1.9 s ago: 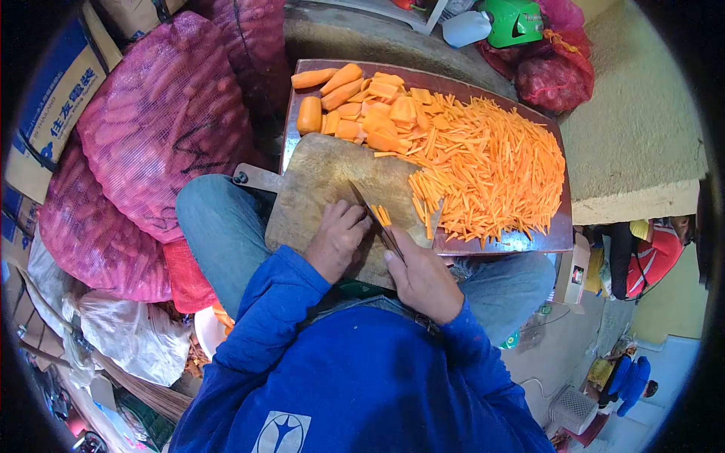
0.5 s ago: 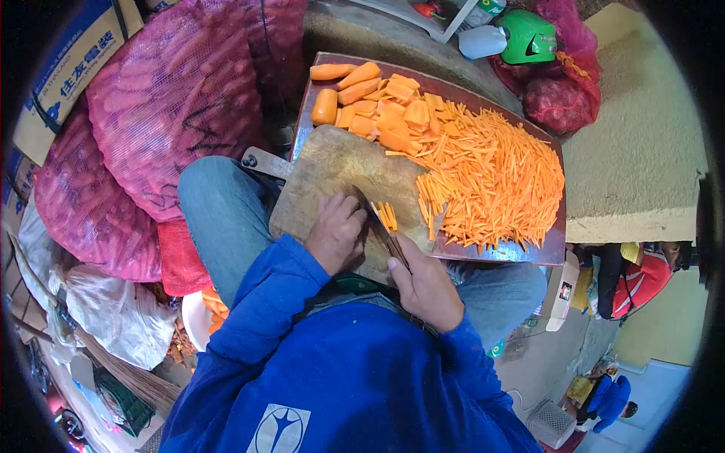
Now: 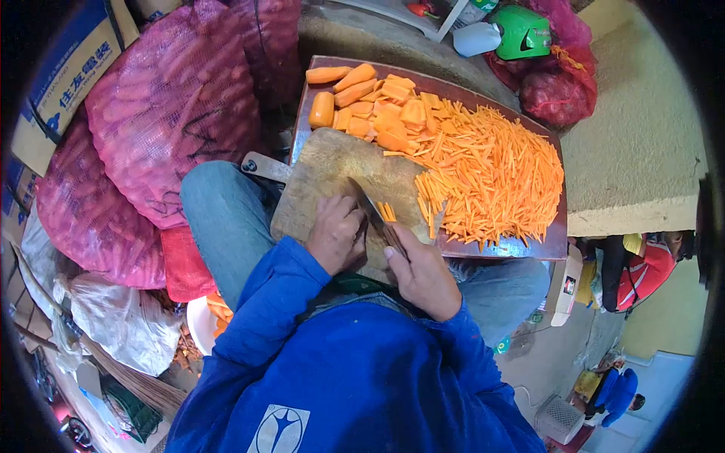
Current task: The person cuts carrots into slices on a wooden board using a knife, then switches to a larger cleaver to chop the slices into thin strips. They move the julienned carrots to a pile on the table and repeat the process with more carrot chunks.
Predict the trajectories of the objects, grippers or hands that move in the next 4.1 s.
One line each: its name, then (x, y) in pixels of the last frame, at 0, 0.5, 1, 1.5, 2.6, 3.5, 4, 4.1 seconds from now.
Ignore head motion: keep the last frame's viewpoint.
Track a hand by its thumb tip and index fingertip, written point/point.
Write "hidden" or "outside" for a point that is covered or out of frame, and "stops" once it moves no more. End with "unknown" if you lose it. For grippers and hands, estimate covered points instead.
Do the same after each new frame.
cleaver with wooden handle: (376, 217) (408, 219) (426, 211) (422, 223) (403, 235) (394, 238) (379, 217) (380, 215)
small bunch of carrot strips: (385, 213) (431, 194) hidden hidden hidden hidden hidden hidden
stack of carrot slices: hidden hidden hidden (381, 121) (380, 222) (378, 225) (379, 219) (378, 218)
left hand: (360, 228)/(363, 219) (352, 212)/(353, 210) (374, 200)/(376, 189) (388, 145)/(395, 137) (377, 241)/(385, 226) (364, 248)/(377, 230) stops
right hand: (390, 252)/(392, 225) (422, 246)/(422, 224) (435, 245)/(435, 218) (434, 257)/(434, 243) (413, 278)/(415, 243) (404, 275)/(403, 246) (392, 256)/(393, 228) (394, 254)/(395, 227)

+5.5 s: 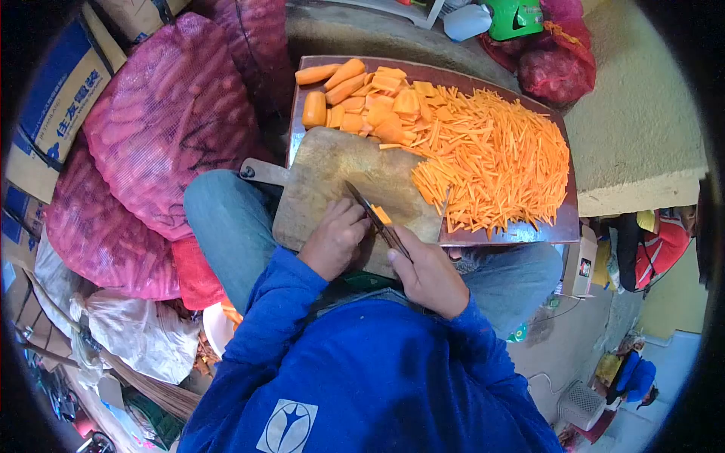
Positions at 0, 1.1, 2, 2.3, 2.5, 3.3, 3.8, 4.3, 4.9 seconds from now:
cleaver with wooden handle: (377, 221) (373, 222) (427, 201) (425, 198) (438, 193) (437, 212) (420, 232) (414, 238) (409, 230)
stack of carrot slices: (379, 215) (379, 218) (427, 180) (428, 178) hidden hidden hidden hidden hidden
left hand: (359, 240)/(370, 224) (354, 243)/(360, 222) (346, 210)/(343, 208) (353, 210)/(350, 207) (356, 197)/(354, 190) (375, 182)/(384, 173) (386, 236)/(390, 216) (392, 238)/(395, 222) (377, 240)/(396, 216)
right hand: (389, 257)/(390, 229) (389, 258)/(388, 230) (441, 233)/(441, 211) (444, 230)/(445, 207) (453, 229)/(449, 210) (448, 253)/(446, 231) (433, 266)/(429, 245) (423, 274)/(421, 249) (416, 268)/(418, 243)

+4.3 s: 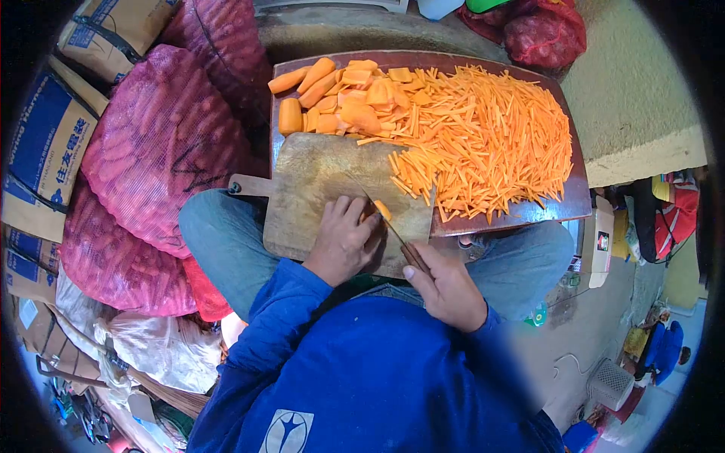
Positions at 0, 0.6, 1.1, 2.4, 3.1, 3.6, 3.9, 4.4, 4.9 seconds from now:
cleaver with wooden handle: (397, 234) (391, 226) (377, 215) (370, 222) (367, 223) (370, 225) (367, 228) (367, 232) (380, 215)
stack of carrot slices: (379, 212) (380, 215) (378, 216) (376, 218) (376, 217) (367, 219) (376, 219) (378, 221) (367, 218)
left hand: (378, 236)/(379, 219) (365, 239)/(380, 213) (362, 241)/(375, 219) (353, 242)/(363, 223) (355, 238)/(364, 220) (355, 238)/(359, 223) (353, 238)/(357, 220) (354, 235)/(356, 221) (357, 228)/(356, 214)
right hand: (409, 272)/(407, 245) (401, 265)/(402, 239) (392, 251)/(392, 226) (386, 258)/(386, 230) (386, 258)/(384, 234) (387, 264)/(386, 239) (383, 260)/(384, 236) (385, 267)/(384, 246) (395, 254)/(393, 230)

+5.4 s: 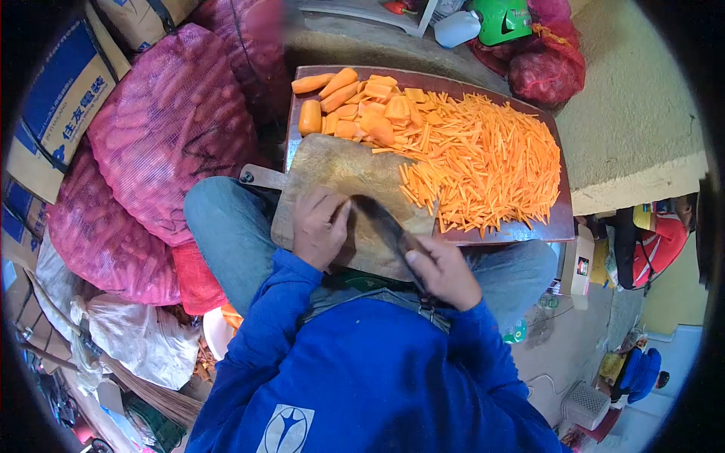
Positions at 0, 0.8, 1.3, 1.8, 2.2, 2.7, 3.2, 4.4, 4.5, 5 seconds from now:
cleaver with wooden handle: (389, 228) (469, 148) (501, 151) (473, 149) (465, 173) (448, 187) (448, 189) (407, 213) (410, 221) (405, 215)
stack of carrot slices: hidden hidden hidden hidden hidden (430, 120) (412, 127) (391, 204) stops
left hand: (346, 206)/(344, 202) (360, 215)/(361, 208) (408, 194)/(408, 184) (434, 128)/(427, 113) (448, 165)/(456, 125) (429, 128)/(431, 119) (413, 127)/(414, 119) (381, 227)/(389, 208) stops
right hand: (407, 256)/(404, 242) (485, 175)/(483, 164) (527, 158)/(509, 154) (489, 189)/(484, 169) (470, 212)/(476, 203) (460, 220)/(466, 213) (461, 219)/(467, 210) (419, 247)/(420, 219) (421, 257)/(422, 227) (416, 248)/(415, 223)

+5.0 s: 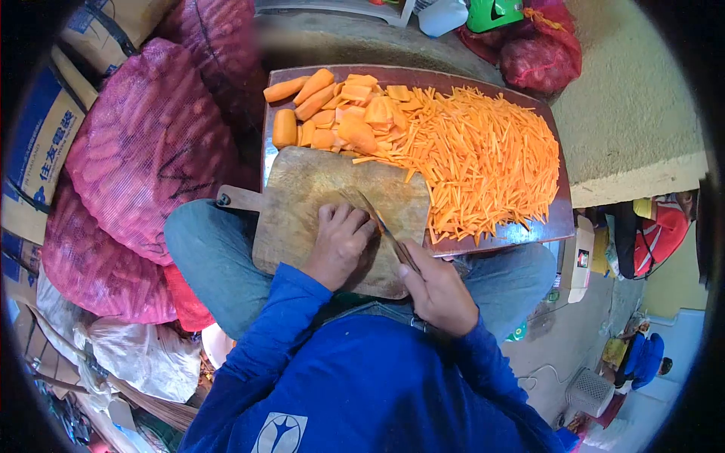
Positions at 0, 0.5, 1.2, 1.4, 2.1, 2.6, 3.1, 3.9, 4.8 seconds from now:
cleaver with wooden handle: (390, 236) (386, 235) (392, 225) (385, 251) (423, 212) (411, 220) (429, 206) (421, 221) (411, 231)
stack of carrot slices: hidden hidden hidden hidden hidden hidden hidden (389, 122) (356, 222)
left hand: (368, 241)/(375, 222) (367, 241)/(374, 224) (358, 230)/(362, 219) (350, 218)/(349, 213) (360, 233)/(361, 225) (384, 210)/(383, 186) (407, 138)/(404, 114) (391, 148)/(402, 143) (353, 238)/(354, 207)
right hand: (402, 271)/(401, 243) (399, 269)/(397, 247) (409, 267)/(407, 241) (404, 285)/(401, 262) (430, 242)/(432, 222) (422, 263)/(429, 235) (434, 252)/(444, 227) (421, 263)/(428, 234) (431, 264)/(431, 244)

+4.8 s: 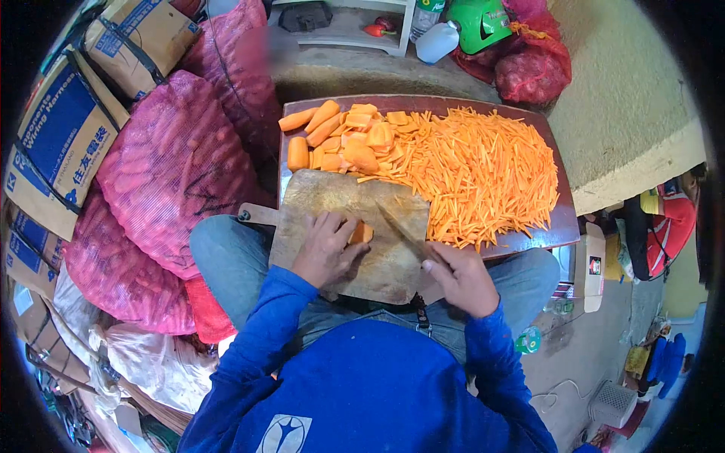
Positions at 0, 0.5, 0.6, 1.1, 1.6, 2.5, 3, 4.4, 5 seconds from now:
cleaver with wooden handle: (408, 237) (407, 238) (401, 247) (397, 249) (406, 265) (384, 254) (373, 244) (364, 247) (366, 256)
stack of carrot slices: (360, 233) (375, 244) (375, 243) (374, 243) (372, 246) (372, 243) (367, 235) (369, 244) (373, 246)
left hand: (358, 248)/(358, 219) (368, 260)/(369, 239) (361, 258)/(368, 241) (355, 255)/(370, 239) (353, 258)/(366, 244) (367, 270)/(375, 250) (365, 269)/(374, 249) (357, 269)/(362, 248) (357, 264)/(360, 248)
right hand: (428, 265)/(427, 249) (426, 269)/(426, 249) (421, 278)/(420, 255) (415, 283)/(414, 260) (421, 298)/(421, 276) (399, 291)/(401, 265) (389, 279)/(390, 258) (380, 282)/(380, 262) (379, 287)/(382, 265)

